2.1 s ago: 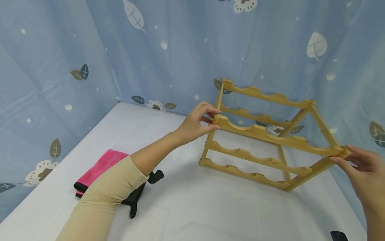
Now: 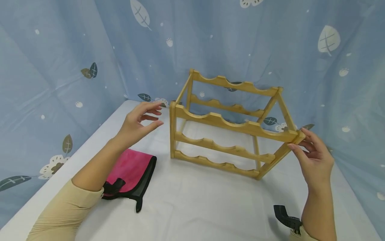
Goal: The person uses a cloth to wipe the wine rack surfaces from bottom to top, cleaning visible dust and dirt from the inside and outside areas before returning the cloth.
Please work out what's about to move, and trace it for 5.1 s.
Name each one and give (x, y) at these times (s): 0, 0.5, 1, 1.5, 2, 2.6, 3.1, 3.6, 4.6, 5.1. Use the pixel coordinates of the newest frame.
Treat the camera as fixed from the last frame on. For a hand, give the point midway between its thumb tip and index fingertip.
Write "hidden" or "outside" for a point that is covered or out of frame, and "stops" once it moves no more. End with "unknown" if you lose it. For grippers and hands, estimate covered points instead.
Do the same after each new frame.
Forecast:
pink cloth with black trim: (129, 173) (129, 173) (125, 171) (131, 167) (143, 168) (154, 166) (195, 165) (245, 166) (272, 165) (269, 170)
left hand: (159, 115) (137, 139) (116, 159) (131, 154) (153, 153) (163, 152) (198, 151) (253, 146) (294, 142) (289, 149)

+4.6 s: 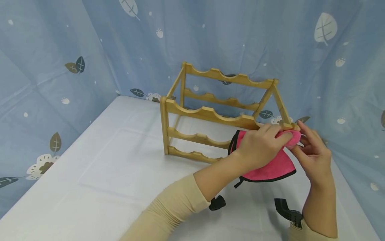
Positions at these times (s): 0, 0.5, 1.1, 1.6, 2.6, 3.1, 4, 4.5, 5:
pink cloth with black trim: (267, 161) (263, 166) (257, 177) (252, 189) (238, 194) (221, 191) (155, 136) (152, 134) (148, 143)
left hand: (290, 137) (284, 144) (277, 157) (264, 172) (251, 184) (233, 177) (154, 117) (155, 112) (156, 126)

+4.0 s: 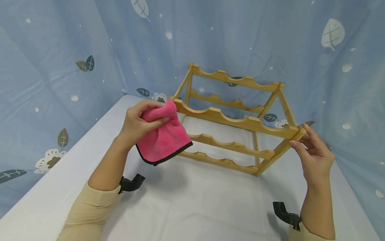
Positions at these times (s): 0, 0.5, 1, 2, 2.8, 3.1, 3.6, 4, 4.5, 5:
pink cloth with black trim: (162, 134) (159, 132) (155, 141) (152, 163) (154, 166) (166, 167) (201, 162) (225, 162) (254, 162) (278, 159)
left hand: (162, 115) (163, 111) (163, 124) (164, 149) (168, 153) (180, 153) (212, 146) (236, 144) (268, 142) (294, 134)

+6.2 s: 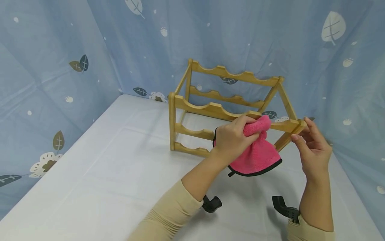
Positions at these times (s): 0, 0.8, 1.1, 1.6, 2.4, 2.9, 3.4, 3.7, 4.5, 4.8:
pink cloth with black trim: (253, 150) (225, 143) (214, 140) (196, 135) (181, 134) (210, 155) (238, 171) (252, 178) (261, 175) (256, 174)
left hand: (257, 127) (222, 120) (210, 117) (188, 113) (175, 111) (208, 131) (243, 149) (258, 157) (267, 154) (261, 153)

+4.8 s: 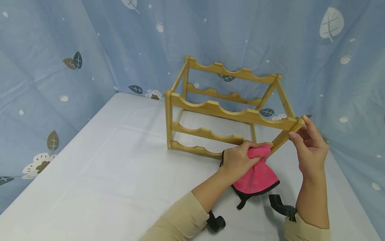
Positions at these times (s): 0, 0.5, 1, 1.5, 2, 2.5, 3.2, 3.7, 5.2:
pink cloth with black trim: (254, 173) (243, 170) (229, 166) (210, 162) (198, 160) (184, 155) (186, 159) (213, 179) (234, 181)
left hand: (259, 152) (245, 150) (232, 146) (211, 142) (197, 140) (177, 136) (177, 141) (219, 161) (243, 165)

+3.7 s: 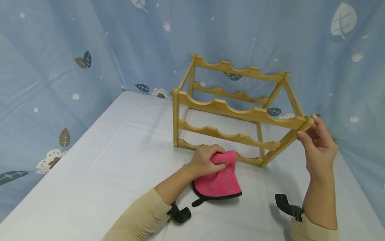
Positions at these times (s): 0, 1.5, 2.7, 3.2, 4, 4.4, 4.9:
wooden wine rack: (234, 109) (234, 109) (234, 109) (234, 109) (233, 109) (235, 111) (243, 121)
pink cloth with black trim: (219, 177) (240, 180) (214, 175) (199, 171) (173, 165) stops
left hand: (225, 159) (249, 164) (222, 157) (207, 153) (178, 147) (175, 145) (177, 143)
right hand: (308, 125) (308, 125) (307, 125) (307, 125) (306, 125) (307, 129) (314, 152)

